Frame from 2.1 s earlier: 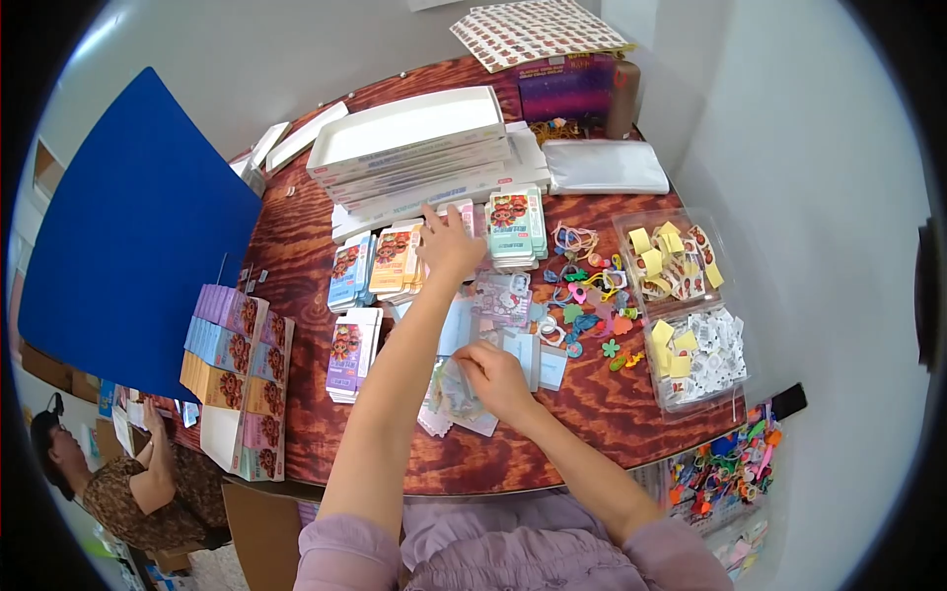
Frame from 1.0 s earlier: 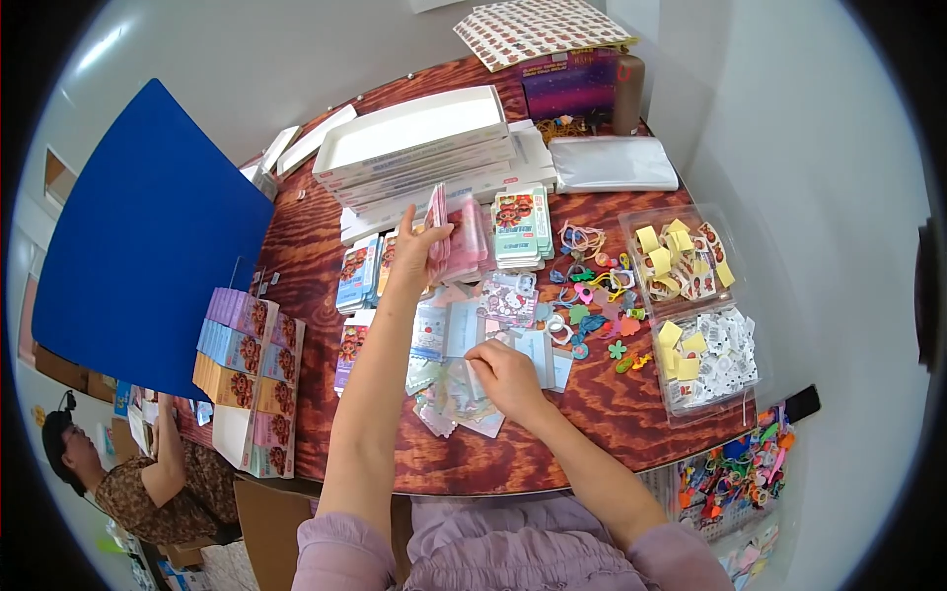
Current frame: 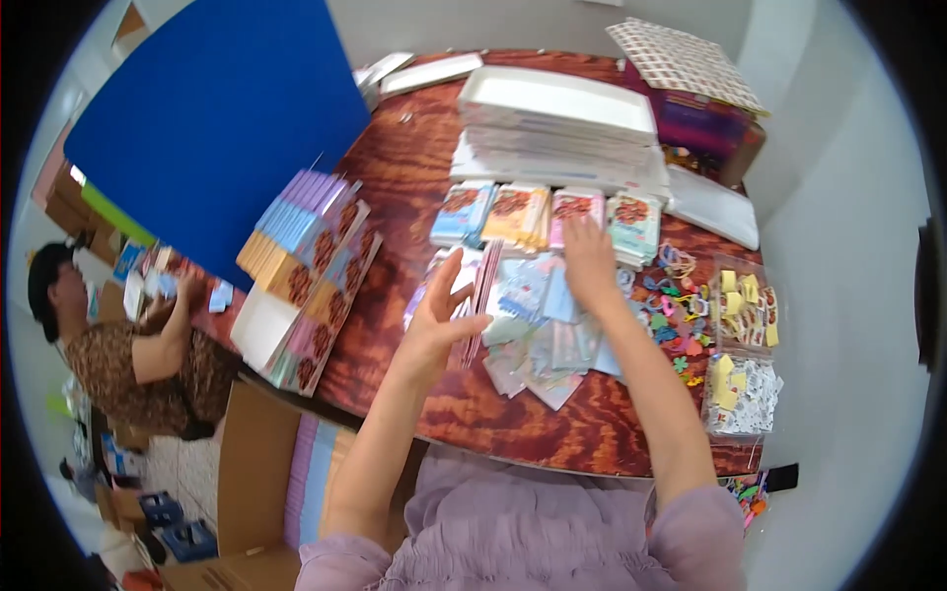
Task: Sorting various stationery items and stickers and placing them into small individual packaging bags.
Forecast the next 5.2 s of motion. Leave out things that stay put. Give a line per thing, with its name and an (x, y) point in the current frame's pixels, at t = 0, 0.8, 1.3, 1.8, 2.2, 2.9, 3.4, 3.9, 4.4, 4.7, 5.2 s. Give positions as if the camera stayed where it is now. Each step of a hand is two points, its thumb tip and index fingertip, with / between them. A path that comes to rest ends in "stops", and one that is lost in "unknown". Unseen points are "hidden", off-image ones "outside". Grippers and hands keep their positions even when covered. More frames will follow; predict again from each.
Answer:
bunch of flat pink cartons: (482, 295) (439, 379) (429, 391) stops
small pink carton: (576, 214) (574, 216) (508, 392) (525, 439) (515, 459) (542, 463) (543, 473) (532, 477) (514, 418) (523, 412) (533, 418)
pastel Hello Kitty card packet: hidden hidden hidden hidden hidden hidden hidden hidden (612, 340) (617, 350) (573, 412)
left hand: (486, 323)/(455, 254) (450, 412)/(419, 354) (471, 368)/(521, 359) (545, 468)/(555, 432) (526, 459)/(536, 433) (525, 465)/(527, 424) (530, 468)/(531, 415) (524, 464)/(537, 428) (534, 447)/(514, 386) (528, 442)/(513, 381) (527, 439)/(524, 384)
right hand: (568, 250)/(569, 221) (578, 242)/(579, 236) (526, 448)/(522, 434) (537, 445)/(535, 434) (543, 443)/(541, 425) (565, 439)/(565, 425) (566, 436)/(567, 438) (557, 459)/(553, 443) (599, 372)/(610, 344) (612, 375)/(615, 357) (602, 407)/(606, 410)

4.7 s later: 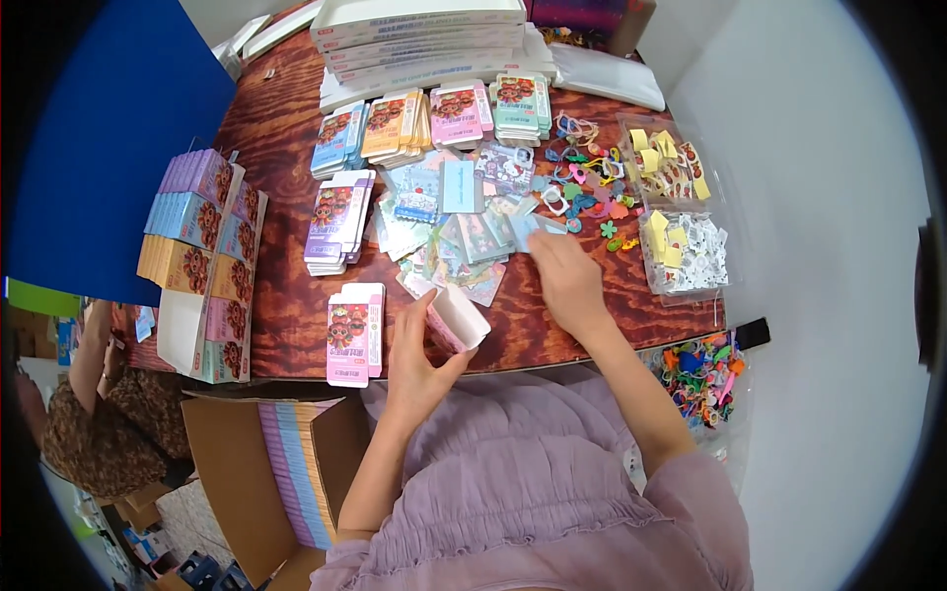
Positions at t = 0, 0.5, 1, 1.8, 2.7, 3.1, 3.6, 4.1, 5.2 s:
small pink carton: (454, 322) (467, 326) (475, 329) (476, 321) (485, 318) (477, 332) (475, 331) (485, 327) (546, 328)
pastel Hello Kitty card packet: (536, 232) (507, 306) (480, 321) (483, 312) hidden hidden hidden hidden hidden
yellow hair tie with white trinket: hidden hidden (599, 168) (594, 186) (526, 272) (492, 304) (504, 312) hidden hidden
left hand: (472, 353)/(435, 293) (470, 350)/(446, 292) (468, 357)/(452, 299) (481, 351)/(455, 293) (492, 350)/(463, 295) (492, 355)/(462, 305) (490, 353)/(461, 301) (500, 352)/(471, 296) (542, 362)/(538, 303)
right hand: (538, 259)/(536, 240) (536, 293)/(541, 296) (527, 254)/(528, 256) (577, 190)/(582, 182) (509, 280)/(513, 271) (490, 307)/(488, 295) (503, 320)/(491, 292) (506, 317)/(499, 289) (682, 253)/(686, 258)

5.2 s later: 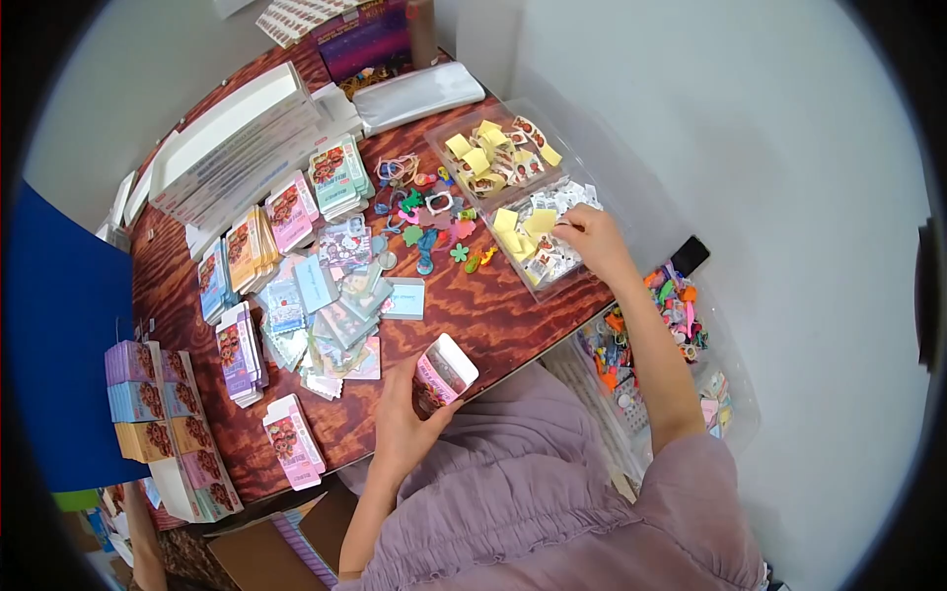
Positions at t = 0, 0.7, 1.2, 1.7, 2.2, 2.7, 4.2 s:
small pink carton: (441, 374) (430, 377) (427, 375) (429, 381) (435, 376) (423, 362) (428, 401)
small white sachets: hidden (575, 204) (581, 211) (589, 206) (579, 204) (436, 350) hidden
left hand: (453, 404)/(422, 355) (447, 407)/(414, 359) (441, 407)/(408, 357) (445, 412)/(408, 363) (450, 409)/(413, 356) (438, 386)/(398, 343) (428, 409)/(406, 367)
right hand: (553, 231)/(562, 234) (573, 205)/(576, 201) (573, 210)/(582, 222) (585, 208)/(591, 207) (579, 213)/(579, 216) (449, 354)/(455, 345) (449, 357)/(435, 349)

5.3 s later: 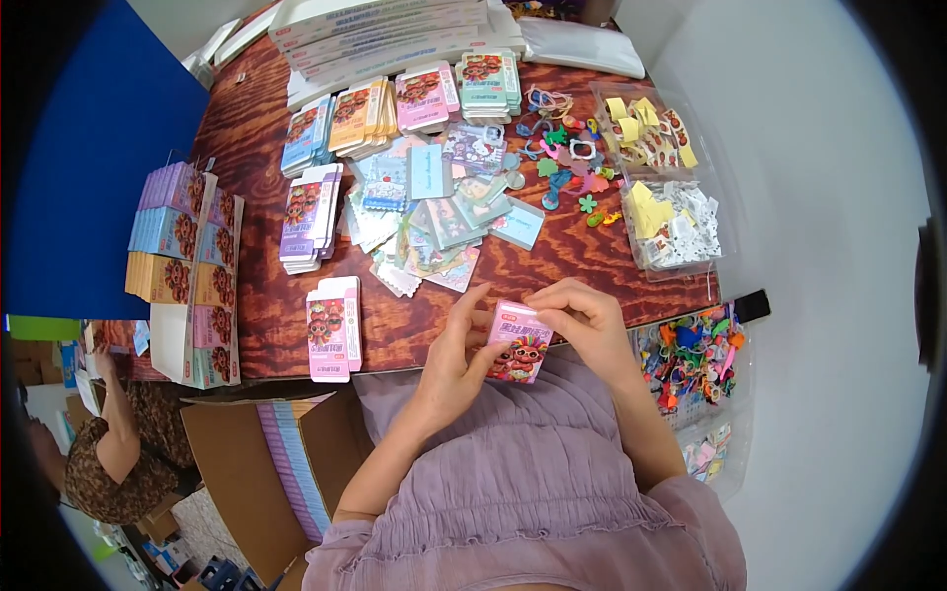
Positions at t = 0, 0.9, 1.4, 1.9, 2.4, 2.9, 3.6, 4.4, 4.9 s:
small pink carton: (518, 343) (288, 325) (277, 325) stops
small pink carton: hidden (336, 329) (365, 379) (447, 358) (477, 345) (471, 361) (477, 380) (462, 328) (427, 308)
left hand: (503, 345)/(486, 289) (269, 325)/(242, 302) (397, 407)/(404, 358) (433, 353)/(463, 329) (462, 360)/(443, 309) (466, 369)/(437, 317) (471, 380)/(450, 322) (443, 343)/(426, 288) (457, 342)/(409, 284)
right hand: (539, 319)/(534, 310) (344, 350)/(325, 299) (372, 380)/(368, 372) (460, 334)/(443, 326) (493, 315)/(498, 298) (484, 334)/(479, 326) (500, 339)/(499, 338) (500, 301)/(497, 294) (469, 165)/(464, 139)

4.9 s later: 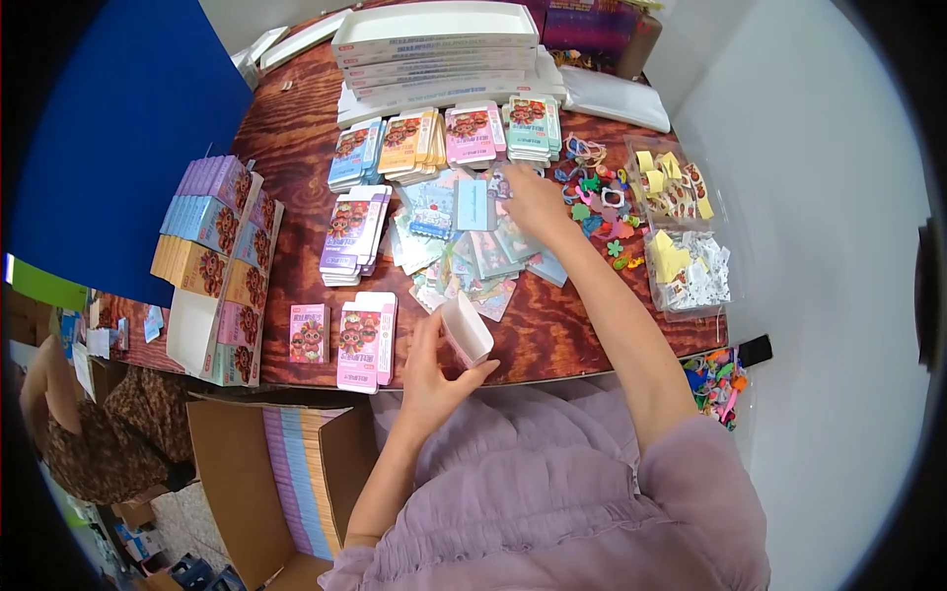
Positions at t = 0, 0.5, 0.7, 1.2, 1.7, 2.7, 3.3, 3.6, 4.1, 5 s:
small pink carton: (465, 331) (475, 328) (483, 330) (478, 340) (473, 338) (471, 339) (492, 350) (490, 345) (494, 342) (515, 357)
purple Hello Kitty card packet: (511, 182) (559, 230) (527, 296) (511, 314) (493, 310) (482, 327) (504, 340) (498, 335) hidden hidden
pale pink hair tie with trinket: hidden hidden hidden hidden (585, 149) (602, 139) (565, 215) (569, 219) (525, 315) (524, 323)
left hand: (491, 366)/(449, 307) (489, 358)/(449, 308) (502, 356)/(466, 306) (496, 364)/(465, 309) (496, 359)/(459, 306) (486, 372)/(455, 318) (506, 383)/(478, 324) (504, 377)/(476, 319) (517, 365)/(482, 313) (528, 392)/(514, 329)
right hand: (507, 202)/(505, 177) (573, 230)/(574, 210) (542, 294)/(552, 271) (529, 296)/(528, 290) (506, 320)/(512, 312) (608, 137)/(614, 141) (560, 229)/(570, 219) (563, 228)/(574, 219) (521, 336)/(510, 310) (526, 343)/(510, 328)

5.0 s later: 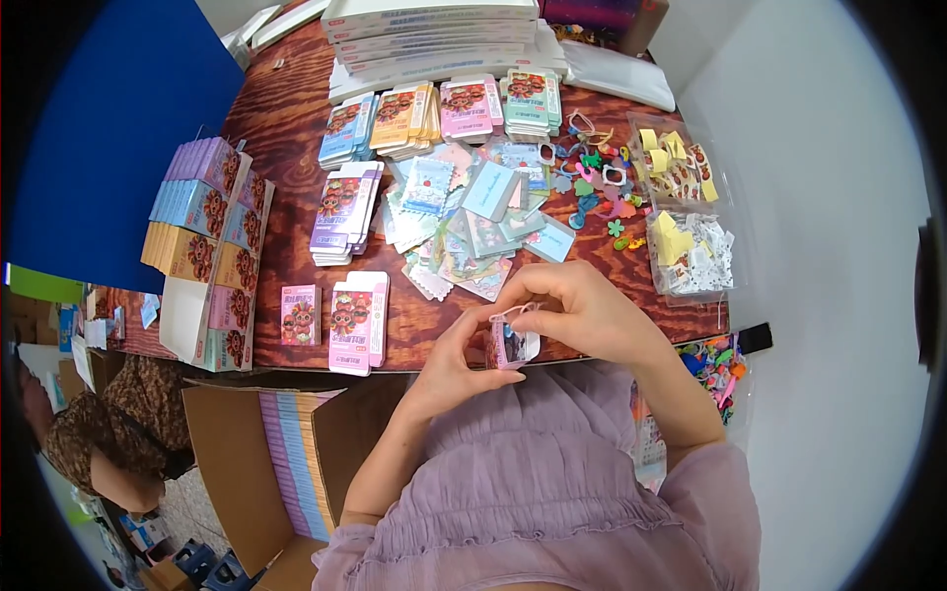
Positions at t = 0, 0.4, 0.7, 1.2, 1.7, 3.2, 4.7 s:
small pink carton: (507, 341) (501, 323) (511, 306) (502, 297) (498, 284) (486, 301) (504, 319)
white sachets with yellow sticker: hidden hidden hidden (690, 257) (710, 261) (685, 246) (711, 240)
left hand: (520, 378)/(506, 312) (507, 353)/(491, 294) (516, 342)/(499, 281) (511, 334)/(492, 273) (506, 324)/(490, 264) (492, 342)/(474, 282) (510, 357)/(493, 294)
right hand: (516, 329)/(500, 313) (530, 326)/(528, 314) (572, 321)/(571, 308) (677, 260)/(688, 262) (707, 262)/(705, 254) (681, 247)/(682, 240) (717, 246)/(714, 244)

